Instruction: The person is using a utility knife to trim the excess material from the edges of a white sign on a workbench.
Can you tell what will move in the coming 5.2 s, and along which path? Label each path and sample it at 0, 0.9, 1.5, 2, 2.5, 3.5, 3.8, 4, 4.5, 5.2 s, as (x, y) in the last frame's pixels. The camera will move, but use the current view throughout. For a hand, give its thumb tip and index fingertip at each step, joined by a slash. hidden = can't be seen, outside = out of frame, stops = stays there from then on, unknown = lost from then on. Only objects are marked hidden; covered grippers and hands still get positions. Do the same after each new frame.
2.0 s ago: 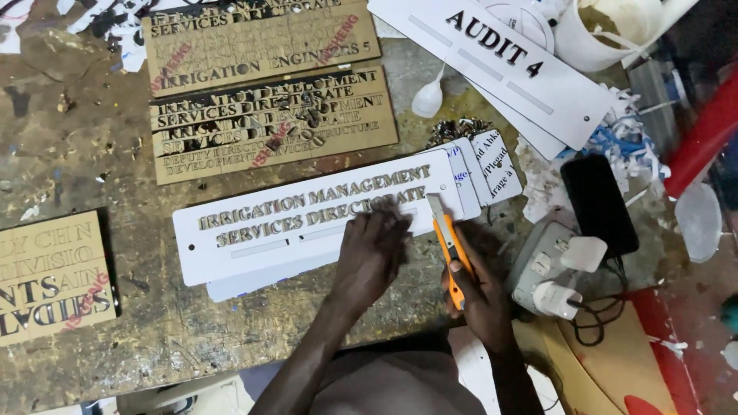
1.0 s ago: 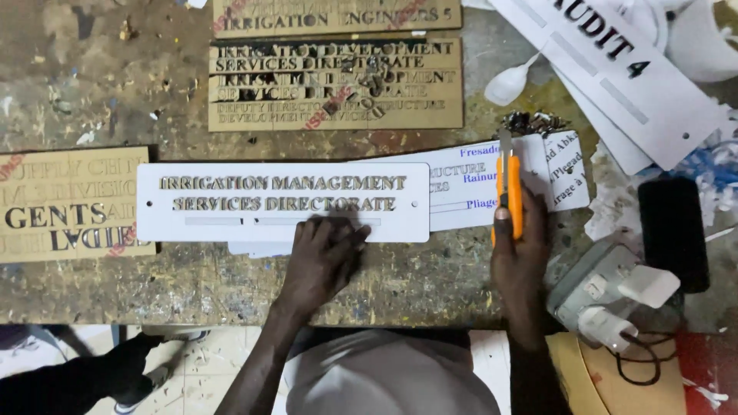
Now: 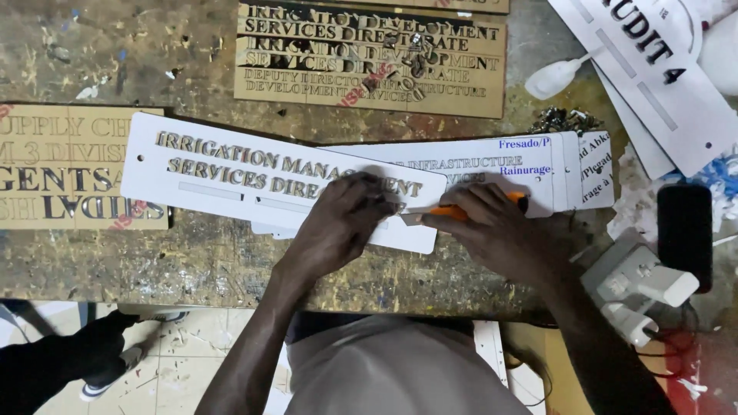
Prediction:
orange utility knife: (467, 209) (463, 186) (463, 190) (465, 189) (462, 194) (476, 200) (479, 199) stops
left hand: (385, 214)/(398, 212) (383, 216)/(394, 211) (383, 216)/(392, 210) (379, 225)/(393, 222) (385, 219)/(389, 219) (393, 212)/(398, 206) (392, 214)/(394, 208) (392, 218)/(398, 205) (396, 216)/(403, 212) (387, 195)/(401, 189)
right hand: (455, 228)/(425, 220) (468, 217)/(423, 216) (459, 218)/(422, 216) (457, 219)/(420, 218) (459, 215)/(419, 211) (465, 219)/(430, 206) (465, 215)/(435, 202) (465, 215)/(435, 205) (470, 214)/(436, 201) (470, 210)/(437, 201)

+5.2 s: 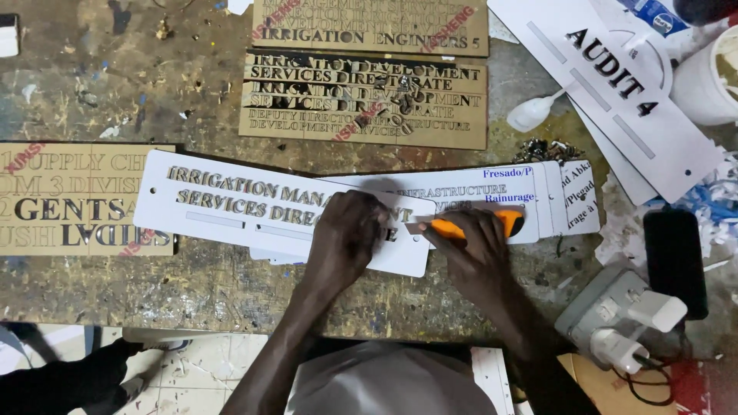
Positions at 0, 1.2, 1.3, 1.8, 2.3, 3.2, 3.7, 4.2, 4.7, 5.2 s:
orange utility knife: (466, 226) (482, 237) (467, 246) (445, 259) (443, 260) (438, 267) (414, 283) (408, 285) stops
left hand: (375, 221)/(387, 216) (381, 206)/(389, 198) (374, 216)/(384, 208) (393, 238)/(393, 230) (393, 240)/(389, 231) (375, 187)/(358, 186) (365, 208)/(366, 207) (367, 229)/(378, 227) (373, 234)/(383, 236) (378, 235)/(385, 240)
right hand: (455, 235)/(422, 226) (470, 238)/(455, 222) (452, 251)/(438, 231) (433, 259)/(424, 238) (430, 262)/(425, 240) (428, 266)/(420, 250) (399, 290)/(400, 262) (394, 282)/(395, 266) stops

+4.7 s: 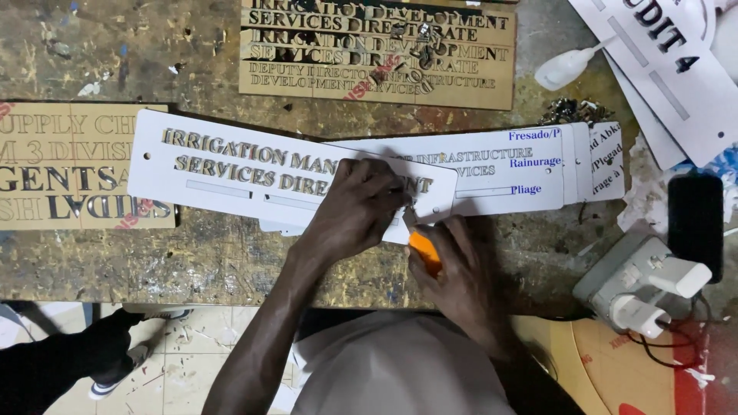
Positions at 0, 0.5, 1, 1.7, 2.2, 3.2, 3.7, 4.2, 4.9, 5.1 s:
orange utility knife: (429, 256) (429, 258) (429, 261) (465, 234) (432, 260) (424, 261) (460, 239) (451, 244) stops
left hand: (396, 203)/(406, 205) (402, 204)/(408, 209) (400, 212)/(403, 217) (417, 175)/(437, 171) (399, 201)/(413, 197) (393, 208)/(409, 211) (401, 160)/(414, 154) (387, 172)/(381, 168) (397, 197)/(397, 191) (399, 181)/(396, 175)
right hand: (412, 251)/(418, 234) (412, 253)/(419, 238) (413, 254)/(419, 239) (446, 231)/(451, 213) (411, 251)/(419, 232) (404, 249)/(416, 233) (441, 232)/(450, 213) (430, 244)/(438, 222) (434, 241)/(434, 217) (429, 244)/(431, 220)

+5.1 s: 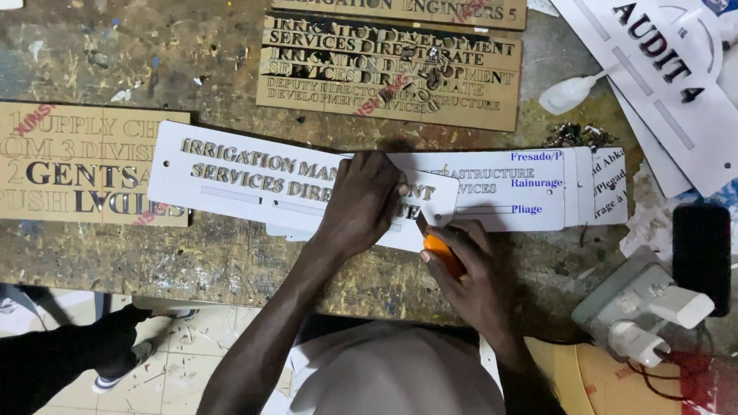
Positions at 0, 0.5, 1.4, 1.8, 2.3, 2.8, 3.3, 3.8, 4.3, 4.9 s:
orange utility knife: (446, 258) (434, 257) (424, 250) (417, 257) (416, 257) (418, 258) (417, 260) (418, 260) (418, 260) (428, 262)
left hand: (400, 194)/(398, 188) (384, 203)/(388, 202) (385, 217)/(390, 208) (385, 215)/(390, 207) (385, 215)/(390, 208) (384, 217)/(391, 203) (385, 217)/(388, 203) (384, 217)/(390, 206) (383, 220)/(390, 221) (386, 215)/(399, 213)
right hand: (427, 256)/(429, 233) (421, 255)/(409, 233) (416, 254)/(399, 231) (402, 257)/(395, 235) (400, 254)/(393, 230) (403, 255)/(397, 231) (404, 258)/(398, 234) (409, 258)/(400, 235) (409, 258)/(401, 233) (416, 255)/(407, 232)

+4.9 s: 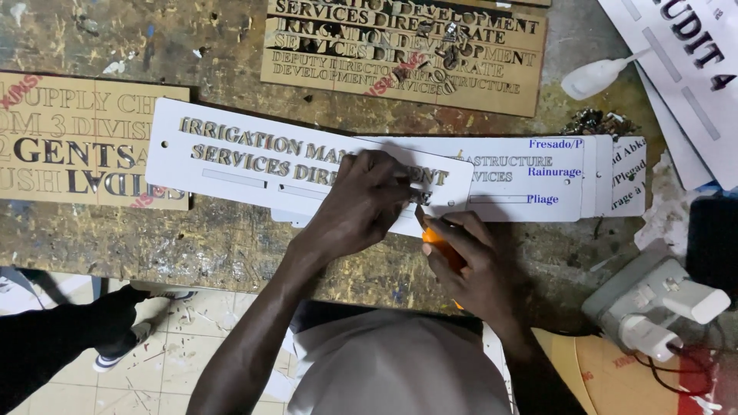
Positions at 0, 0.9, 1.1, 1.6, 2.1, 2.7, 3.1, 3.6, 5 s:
orange utility knife: (442, 254) (448, 257) (449, 256) (451, 256) (426, 251) (416, 251) (417, 251) (418, 251) (433, 251)
left hand: (398, 203)/(412, 202) (404, 185)/(409, 184) (404, 171)/(404, 174) (440, 112)/(447, 101) (396, 164)/(405, 161) (396, 194)/(409, 184) (400, 193)/(414, 192) (402, 192)/(412, 198) (417, 210)/(420, 200)
right hand: (429, 245)/(420, 221) (434, 244)/(427, 216) (434, 244)/(428, 219) (435, 239)/(430, 216) (404, 233)/(413, 213) (397, 228)/(410, 210) (399, 230)/(413, 212) (404, 231)/(415, 212) (435, 239)/(426, 211)

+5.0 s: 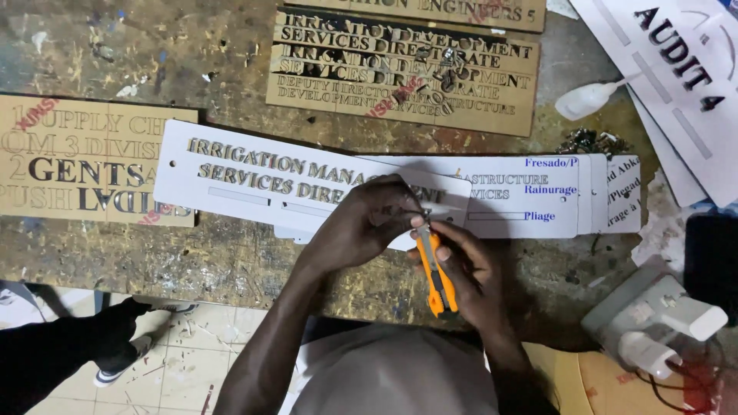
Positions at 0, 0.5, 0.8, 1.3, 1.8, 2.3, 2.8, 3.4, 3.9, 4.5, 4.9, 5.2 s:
white Irrigation Management sign: (311, 189) (310, 194) (312, 191) (325, 188) stops
orange utility knife: (434, 265) (434, 259) (448, 252) (443, 249) (442, 250) (445, 248) (458, 256) (452, 244) (449, 256) (463, 263) (474, 271) (457, 248)
left hand: (418, 225)/(421, 216) (394, 205)/(386, 199) (400, 222)/(401, 202) (418, 208)/(418, 187) (416, 208)/(423, 191) (411, 208)/(424, 189) (407, 210)/(414, 204) (413, 205)/(420, 189) (407, 212)/(413, 201) (412, 225)/(410, 212) (403, 232)/(404, 227) (401, 200)/(400, 198)
right hand: (436, 253)/(427, 225) (441, 272)/(438, 233) (455, 266)/(458, 228) (447, 269)/(450, 227) (446, 264)/(450, 224) (450, 262)/(455, 222) (465, 275)/(464, 234) (459, 256)/(459, 218) (453, 273)/(450, 236) (459, 284)/(456, 249) (489, 296)/(479, 266) (445, 268)/(454, 219)

